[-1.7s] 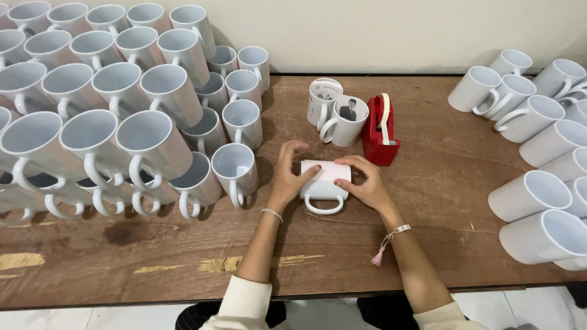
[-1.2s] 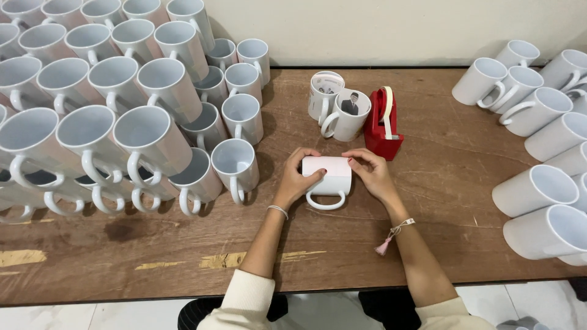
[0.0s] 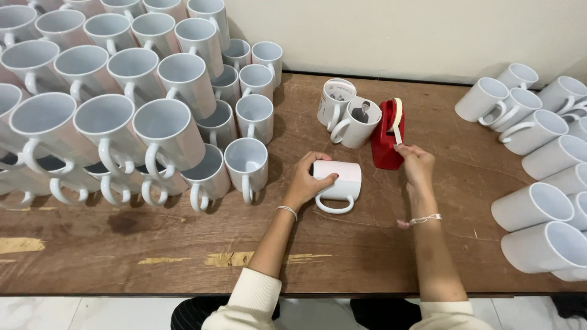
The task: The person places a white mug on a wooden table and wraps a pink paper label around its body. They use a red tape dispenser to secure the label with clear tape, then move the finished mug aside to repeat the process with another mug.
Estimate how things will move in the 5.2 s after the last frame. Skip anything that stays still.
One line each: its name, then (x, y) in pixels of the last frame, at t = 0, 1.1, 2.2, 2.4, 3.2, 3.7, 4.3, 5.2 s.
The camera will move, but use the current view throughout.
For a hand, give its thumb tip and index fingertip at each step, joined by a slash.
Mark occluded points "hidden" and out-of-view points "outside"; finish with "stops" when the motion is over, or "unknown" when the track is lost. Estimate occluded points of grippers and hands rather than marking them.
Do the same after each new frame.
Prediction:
white ceramic mug: (337, 182) (338, 191) (336, 195) (337, 195) (337, 192) (337, 186) stops
pink paper label: (338, 171) (339, 185) (337, 191) (338, 190) (337, 185) (339, 177) stops
small piece of tape: (398, 139) (363, 169) hidden hidden hidden hidden hidden hidden
small piece of tape: hidden hidden hidden hidden hidden (397, 139) (397, 151) (342, 190)
left hand: (337, 177)/(328, 160) (340, 194)/(331, 173) (339, 201)/(330, 178) (340, 201)/(332, 179) (340, 195)/(331, 173) (337, 185)/(329, 165) stops
right hand: (397, 146)/(398, 146) (362, 165)/(360, 161) (339, 171)/(351, 154) (338, 172)/(342, 156) (342, 186)/(353, 160) (396, 145)/(395, 142) (396, 157)/(397, 156) (340, 190)/(350, 187)

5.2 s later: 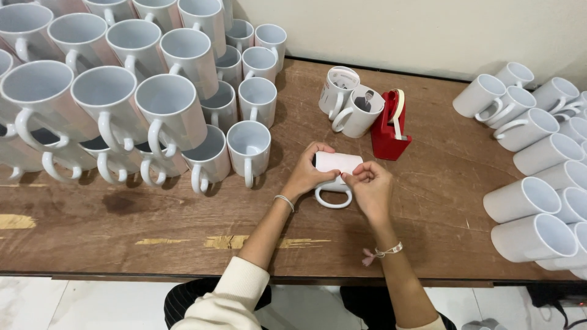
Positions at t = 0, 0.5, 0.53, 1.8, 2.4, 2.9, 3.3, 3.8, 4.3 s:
white ceramic mug: (337, 174) (336, 179) (336, 179) (347, 138) (278, 25) (276, 23) (256, 18) stops
white ceramic mug: (478, 96) (478, 96) (478, 96) (478, 96) (478, 96) (478, 96) (478, 96) (478, 96) (509, 103)
pink paper label: (338, 163) (339, 168) (339, 169) (320, 148) (237, 18) (236, 13) hidden hidden hidden
left hand: (338, 175)/(331, 153) (339, 177)/(332, 156) (339, 178)/(332, 157) (310, 154)/(290, 131) (302, 162)/(299, 155) (301, 166)/(293, 156) (312, 162)/(305, 150) (486, 161)/(496, 149) (511, 114)/(514, 110)
right hand: (343, 177)/(353, 173) (342, 175)/(350, 163) (342, 175)/(350, 161) (354, 168)/(345, 174) (251, 25)/(246, 33) (243, 21)/(247, 26) (353, 69)/(353, 64) (513, 151)/(519, 150) (488, 135)/(504, 132)

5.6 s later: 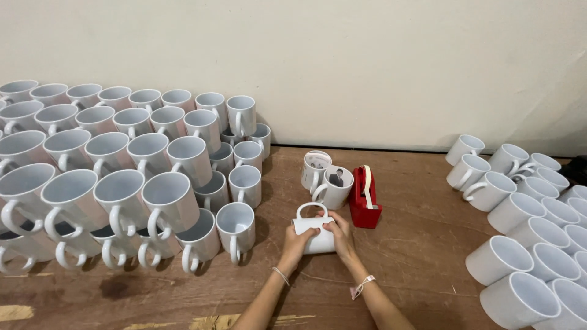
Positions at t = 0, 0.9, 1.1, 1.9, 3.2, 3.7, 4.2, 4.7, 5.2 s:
pink paper label with portrait: (338, 177) (350, 165) (322, 217) (316, 233) (319, 234) (321, 234) stops
left hand: (327, 227)/(310, 224) (304, 208)/(305, 212) (301, 206)/(310, 208) (310, 223)/(291, 230) (323, 251)/(315, 220) (325, 250)/(317, 220) (326, 253)/(317, 223) stops
right hand: (322, 226)/(317, 213) (359, 174)/(359, 173) (322, 228)/(317, 223) (326, 230)/(320, 218) (348, 230)/(348, 220) (351, 229)/(352, 217) (375, 210)/(374, 201) (371, 205)/(374, 206) (377, 211)/(378, 212)

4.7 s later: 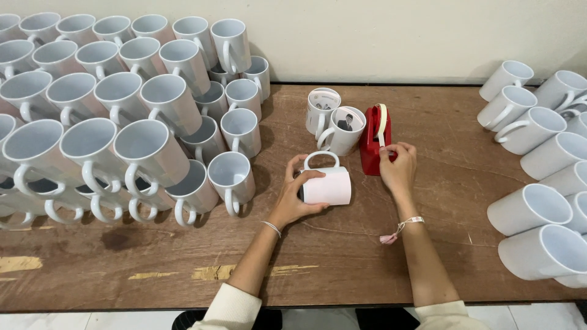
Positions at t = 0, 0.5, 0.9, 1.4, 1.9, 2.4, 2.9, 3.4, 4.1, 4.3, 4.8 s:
pink paper label with portrait: (327, 187) (327, 185) (327, 188) (325, 189) (324, 188) (324, 188) (326, 174) stops
small piece of tape: hidden (387, 151) (383, 164) (335, 172) hidden hidden hidden hidden hidden hidden hidden
small piece of tape: hidden hidden hidden hidden hidden hidden hidden hidden (383, 146) (385, 148) (386, 166)
left hand: (329, 208)/(322, 174) (330, 207)/(323, 172) (329, 208)/(322, 173) (328, 207)/(322, 172) (328, 208)/(322, 174) (328, 209)/(321, 174) (328, 195)/(303, 156) (330, 190)/(317, 195) stops
right hand: (382, 150)/(386, 151) (389, 157)/(390, 157) (385, 169)/(388, 172) (335, 173)/(337, 169) (331, 172)/(354, 159) (332, 165)/(350, 157) (329, 185)/(345, 159) (331, 184)/(344, 156) (378, 148)/(378, 148) (383, 149)/(382, 148) (386, 166)/(388, 170)

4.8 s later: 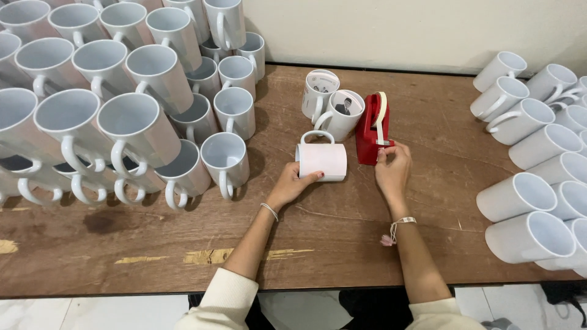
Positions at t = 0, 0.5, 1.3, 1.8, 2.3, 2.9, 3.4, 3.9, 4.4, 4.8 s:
white ceramic mug: (321, 161) (321, 161) (323, 163) (323, 164) (323, 168) (316, 168) (317, 189) (319, 170) (318, 173) (321, 177)
pink paper label with portrait: (323, 159) (322, 158) (323, 161) (323, 164) (323, 167) (315, 168) (316, 200) (316, 186) hidden hidden
small piece of tape: (382, 153) (334, 172) (328, 178) hidden hidden hidden hidden hidden hidden hidden
left hand: (323, 173)/(315, 177) (326, 172)/(318, 176) (325, 173)/(319, 175) (323, 175)/(320, 176) (319, 184)/(314, 183) (318, 184)/(314, 185) (306, 153)/(316, 156) (304, 151)/(307, 168) (312, 172)/(309, 179) (313, 181)/(305, 184)
right hand: (381, 153)/(383, 156) (334, 168)/(334, 167) (330, 165)/(349, 158) (321, 182)/(341, 153) (323, 185)/(331, 156) (322, 198)/(331, 156) (311, 212)/(340, 182) (328, 201)/(333, 157) (338, 151)/(329, 124) (324, 90)/(332, 75)

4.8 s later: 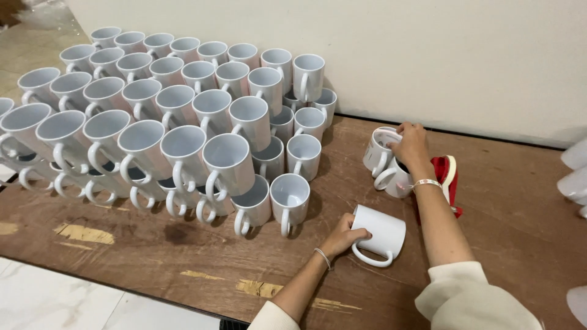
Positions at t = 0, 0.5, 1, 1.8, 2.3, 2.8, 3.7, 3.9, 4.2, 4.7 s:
white ceramic mug: (378, 233) (378, 231) (373, 230) (385, 238) stops
pink paper label with cartoon print: (387, 138) (392, 132) (382, 227) (389, 229) stops
left hand: (369, 235)/(360, 236) (370, 232)/(362, 232) (370, 216)/(370, 226) (375, 219)/(356, 209) (388, 244)/(382, 218) stops
right hand: (390, 147)/(399, 134) (408, 125)/(408, 121) (371, 236)/(374, 221) (396, 231)/(394, 215) (405, 259)/(404, 217) (407, 261)/(404, 217) (406, 253)/(404, 218) (407, 253)/(405, 219) (465, 207)/(467, 201) (457, 202)/(458, 201)

